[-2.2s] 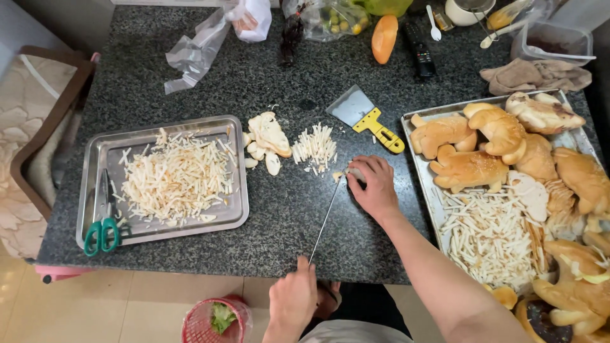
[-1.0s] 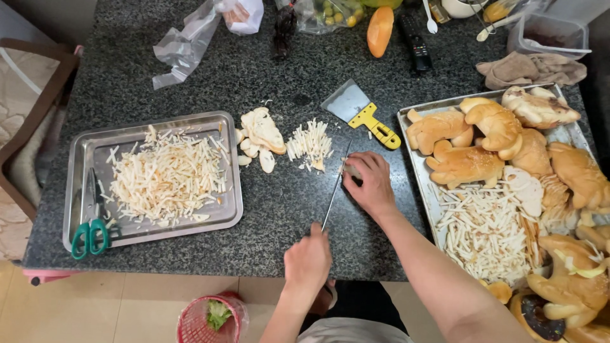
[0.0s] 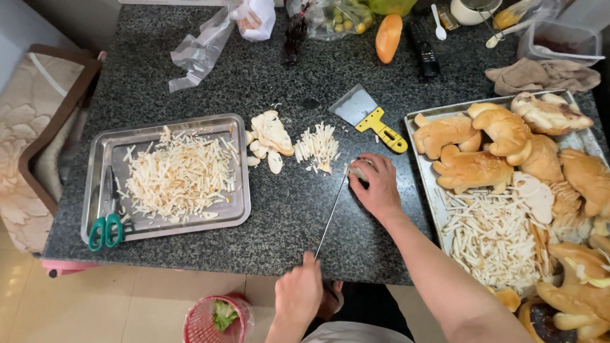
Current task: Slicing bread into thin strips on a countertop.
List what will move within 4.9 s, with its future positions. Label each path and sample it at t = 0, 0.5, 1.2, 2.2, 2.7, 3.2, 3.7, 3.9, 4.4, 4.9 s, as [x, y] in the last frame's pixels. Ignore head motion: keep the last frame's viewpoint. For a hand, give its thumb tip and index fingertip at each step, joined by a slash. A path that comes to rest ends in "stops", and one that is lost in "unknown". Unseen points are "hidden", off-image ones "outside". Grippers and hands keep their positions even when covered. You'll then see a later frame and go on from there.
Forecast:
long thin knife: [330, 219] [340, 201] [337, 206] [340, 202] [345, 185] [342, 193] [326, 216] [340, 203] [346, 189] [344, 195]
left hand: [317, 266]/[307, 264] [328, 244]/[319, 247] [326, 248]/[316, 251] [329, 245]/[321, 247] [334, 228]/[327, 227] [331, 235]/[323, 236] [315, 260]/[307, 258] [327, 248]/[320, 250] [336, 232]/[328, 235] [332, 237]/[323, 235]

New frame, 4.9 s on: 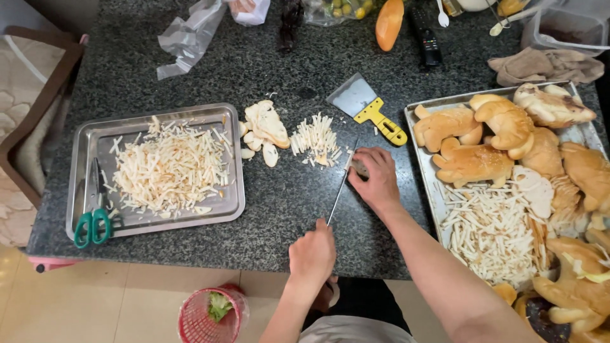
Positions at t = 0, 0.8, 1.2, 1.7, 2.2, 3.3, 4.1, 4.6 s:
long thin knife: [340, 189] [330, 214] [318, 211] [322, 209] [346, 196] [319, 200] [322, 200] [337, 197]
left hand: [328, 232]/[319, 229] [318, 262]/[309, 262] [308, 255]/[300, 258] [312, 253]/[303, 255] [333, 239]/[324, 241] [312, 243]/[302, 244] [312, 243]/[303, 241] [327, 242]/[316, 244]
right hand: [353, 171]/[355, 160] [353, 169]/[356, 159] [365, 174]/[358, 162] [370, 177]/[372, 160] [359, 178]/[364, 162] [364, 175]/[364, 160] [360, 175]/[364, 162] [355, 171]/[356, 160]

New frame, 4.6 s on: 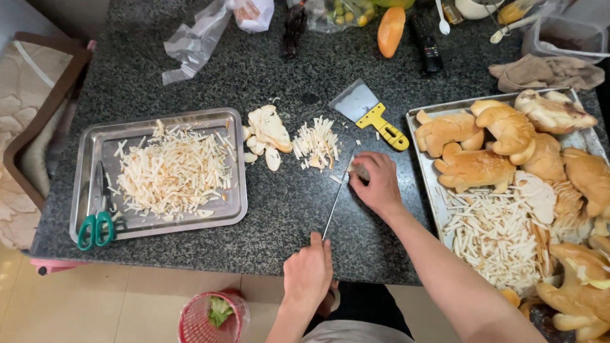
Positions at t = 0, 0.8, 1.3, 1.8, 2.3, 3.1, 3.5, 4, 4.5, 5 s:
long thin knife: [335, 200] [338, 200] [342, 188] [338, 200] [333, 216] [340, 197] [341, 195] [342, 193] [342, 194] [334, 220]
left hand: [325, 244]/[315, 246] [329, 243]/[320, 243] [332, 231]/[322, 228] [328, 245]/[318, 246] [323, 263]/[314, 261] [329, 242]/[319, 244] [331, 239]/[322, 242] [332, 236]/[324, 239] [333, 239]/[326, 241] [325, 268]/[315, 268]

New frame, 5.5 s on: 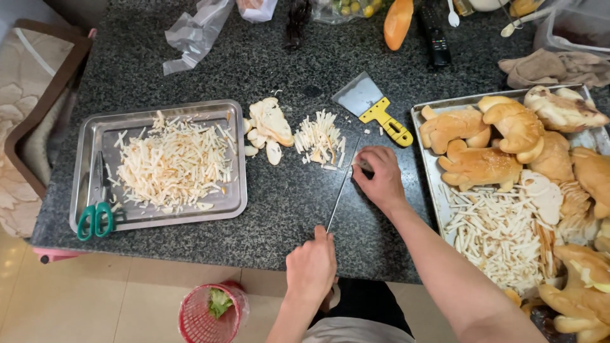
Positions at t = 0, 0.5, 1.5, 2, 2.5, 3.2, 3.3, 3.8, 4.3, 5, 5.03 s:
long thin knife: [339, 194] [338, 198] [344, 187] [336, 209] [340, 195] [339, 198] [341, 193] [342, 194] [336, 200] [342, 195] [342, 195]
left hand: [328, 238]/[320, 242] [327, 240]/[316, 241] [332, 230]/[323, 232] [323, 254]/[314, 252] [326, 240]/[318, 242] [327, 240]/[317, 242] [330, 234]/[319, 234] [332, 236]/[321, 241] [323, 243]/[315, 245] [329, 238]/[321, 240] [330, 235]/[321, 238]

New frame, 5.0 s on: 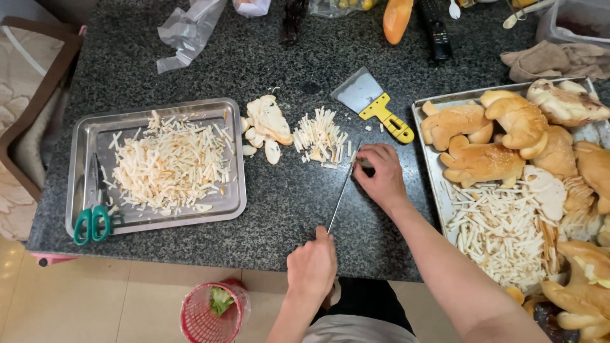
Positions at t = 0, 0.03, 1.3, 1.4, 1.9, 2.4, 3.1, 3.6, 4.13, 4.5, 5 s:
long thin knife: [341, 195] [342, 195] [333, 195] [339, 195] [347, 184] [345, 189] [341, 196] [341, 199] [343, 190] [345, 189] [340, 201]
left hand: [328, 239]/[320, 242] [329, 237]/[321, 240] [324, 239]/[313, 241] [328, 238]/[319, 240] [334, 230]/[326, 231] [333, 234]/[325, 236] [329, 240]/[320, 243] [329, 240]/[321, 243] [330, 235]/[322, 236] [333, 234]/[325, 235] [327, 246]/[320, 244]

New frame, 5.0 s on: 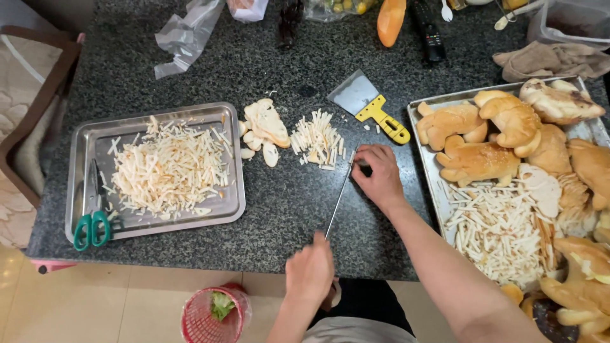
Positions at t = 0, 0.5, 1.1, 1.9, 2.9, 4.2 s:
long thin knife: [337, 202] [334, 198] [343, 190] [340, 202] [342, 201] [333, 202]
left hand: [325, 247]/[318, 246] [324, 241]/[316, 245] [332, 233]/[326, 237] [330, 245]/[323, 250] [332, 244]/[323, 246] [326, 246]/[317, 251]

